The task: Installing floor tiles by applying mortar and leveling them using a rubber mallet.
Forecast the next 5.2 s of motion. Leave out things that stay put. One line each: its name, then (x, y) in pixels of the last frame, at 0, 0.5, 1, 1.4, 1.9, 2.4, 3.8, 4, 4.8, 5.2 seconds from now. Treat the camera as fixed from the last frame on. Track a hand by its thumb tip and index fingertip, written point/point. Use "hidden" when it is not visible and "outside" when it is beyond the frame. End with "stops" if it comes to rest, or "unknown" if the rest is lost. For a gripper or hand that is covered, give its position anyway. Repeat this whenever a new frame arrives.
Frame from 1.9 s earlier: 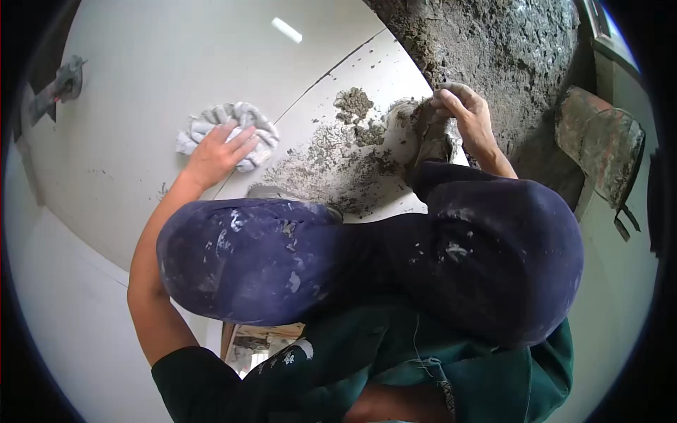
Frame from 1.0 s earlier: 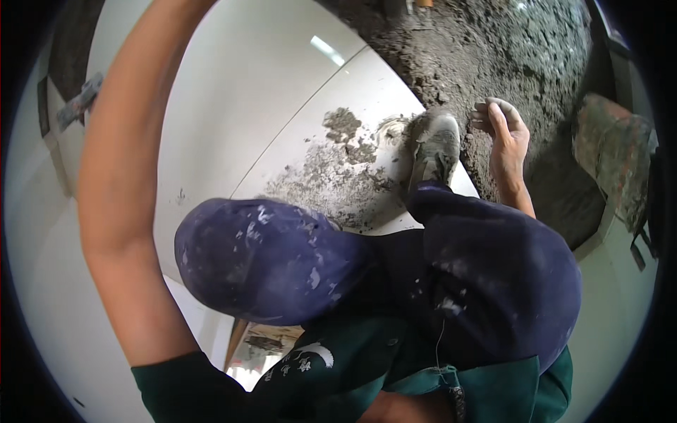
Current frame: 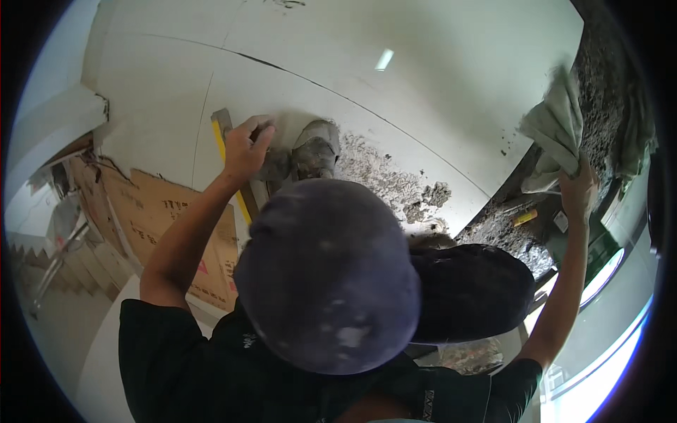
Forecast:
gray-white cleaning rag: (554, 132) (384, 84) (251, 11) (270, 27) (498, 155) (323, 47) outside outside outside hidden
left hand: (270, 130)/(271, 122) (198, 98)/(191, 93) (205, 104)/(185, 96) (206, 106)/(185, 97) (201, 104)/(182, 94) (202, 107)/(182, 98) outside outside outside outside
right hand: (564, 173)/(577, 153) (398, 74)/(406, 53) (235, 48)/(230, 27) (265, 75)/(254, 58) (506, 162)/(502, 147) (310, 101)/(291, 88) outside unknown

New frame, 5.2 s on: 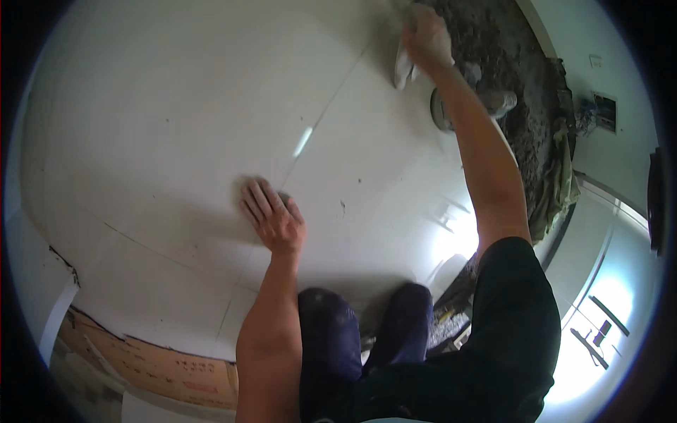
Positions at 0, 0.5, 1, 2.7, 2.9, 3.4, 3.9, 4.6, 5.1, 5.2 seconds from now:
gray-white cleaning rag: (407, 48) (400, 95) (265, 68) stops
tile vibrator with suction cup and red display: (478, 104) (478, 104) (478, 104) (478, 104) (474, 102) (467, 103) (463, 105) (465, 106) stops
left hand: (289, 201)/(261, 181) (282, 197)/(258, 178) (273, 202)/(262, 181) (291, 208)/(274, 188) (300, 208)/(283, 186) (294, 211)/(277, 189) (293, 212)/(273, 189) (295, 215)/(275, 190) stops
right hand: (405, 22)/(411, 10) (379, 85)/(382, 69) (313, 66)/(328, 33) (435, 162)/(479, 146) (469, 132)/(475, 133) (485, 115)/(459, 132) (482, 112)/(463, 137) (484, 114)/(464, 138) stops

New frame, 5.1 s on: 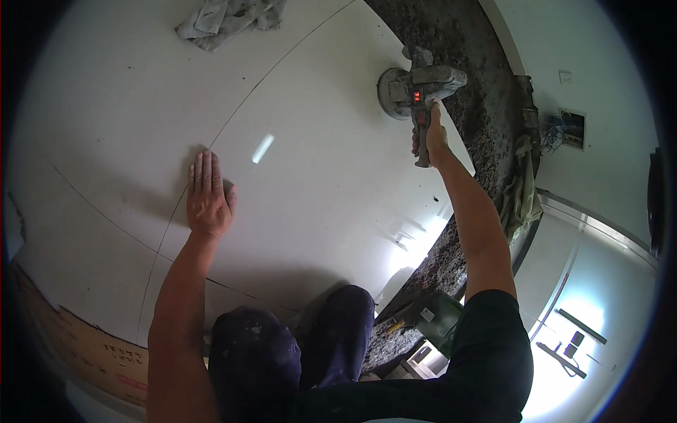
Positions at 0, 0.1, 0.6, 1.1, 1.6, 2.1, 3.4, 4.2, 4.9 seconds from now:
rubber mallet with wooden handle: hidden hidden hidden (207, 343) (207, 343) (207, 343) (207, 343) (228, 297) (321, 190)
left hand: (230, 186)/(212, 154) (233, 186)/(214, 153) (243, 177)/(225, 148) unknown
right hand: (438, 103)/(417, 130) (439, 104)/(419, 131) (446, 100)/(427, 121) (443, 96)/(425, 123) (442, 97)/(424, 122) (433, 102)/(413, 125) (285, 192)/(308, 155) (261, 310)/(254, 292) (308, 227)/(299, 231)

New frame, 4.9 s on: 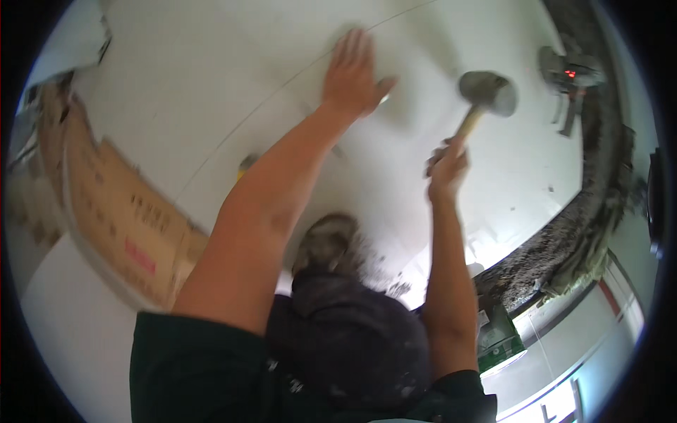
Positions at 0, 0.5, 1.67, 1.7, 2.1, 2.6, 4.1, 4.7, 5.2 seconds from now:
rubber mallet with wooden handle: (482, 103) (473, 38) outside outside (460, 51) (504, 77) (548, 37) (536, 48) (516, 71)
left hand: (389, 78)/(363, 37) (278, 32)/(257, 1) (265, 47)/(238, 15) (263, 42)/(237, 10) (328, 50)/(304, 15) (482, 26)/outside unknown
right hand: (456, 135)/(438, 142) (478, 78)/(460, 88) (431, 2)/(419, 22) (430, 2)/(417, 22) (456, 85)/(433, 102) (491, 92)/(467, 94) (537, 51)/(519, 56) (525, 63)/(507, 69) (508, 85)/(489, 95)

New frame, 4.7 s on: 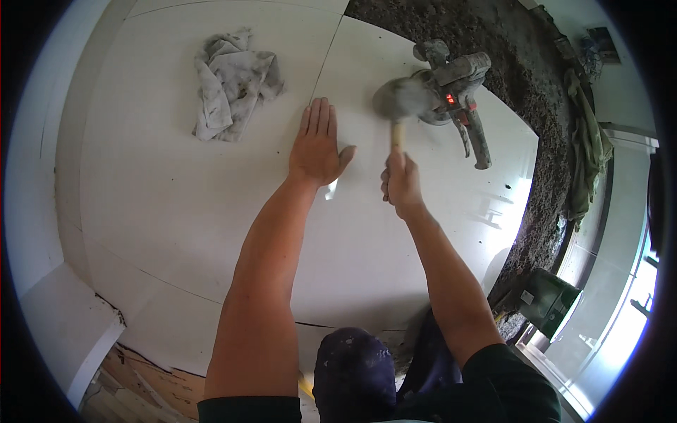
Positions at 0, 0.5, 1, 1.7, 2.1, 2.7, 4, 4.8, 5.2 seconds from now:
rubber mallet with wooden handle: (401, 107) (403, 137) (392, 159) (400, 165) (405, 159) (406, 148) (376, 222) (388, 187) (383, 179)
right hand: (401, 143)/(389, 165) (402, 167)/(395, 188) (390, 189)/(383, 201) (395, 190)/(388, 207) (398, 187)/(392, 206) (403, 181)/(396, 201) (376, 248)/(379, 248) (391, 225)/(397, 222) (391, 213)/(395, 219)

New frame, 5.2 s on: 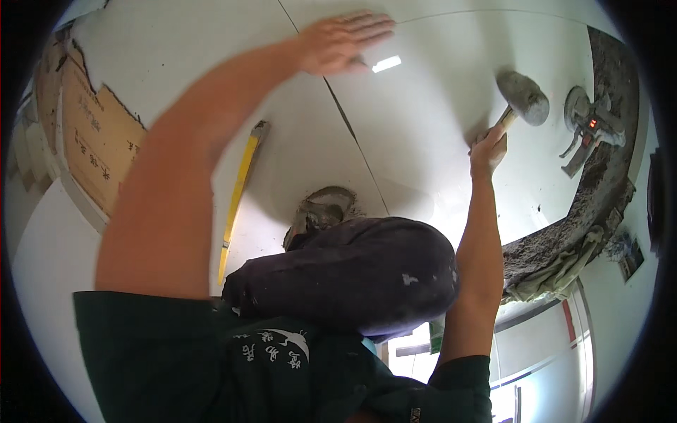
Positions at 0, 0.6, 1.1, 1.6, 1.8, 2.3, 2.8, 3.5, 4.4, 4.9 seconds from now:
rubber mallet with wooden handle: (519, 102) (540, 113) (483, 91) outside outside (192, 10) (315, 2) (451, 89) (403, 127) (309, 184)
right hand: (500, 125)/(486, 132) (496, 143)/(479, 128) (465, 126)/(451, 123) (364, 65)/(364, 59) (250, 48)/(264, 31) (216, 44)/(233, 32) (324, 78)/(329, 64) (430, 134)/(420, 128) (388, 180)/(387, 167) (325, 212)/(336, 198)

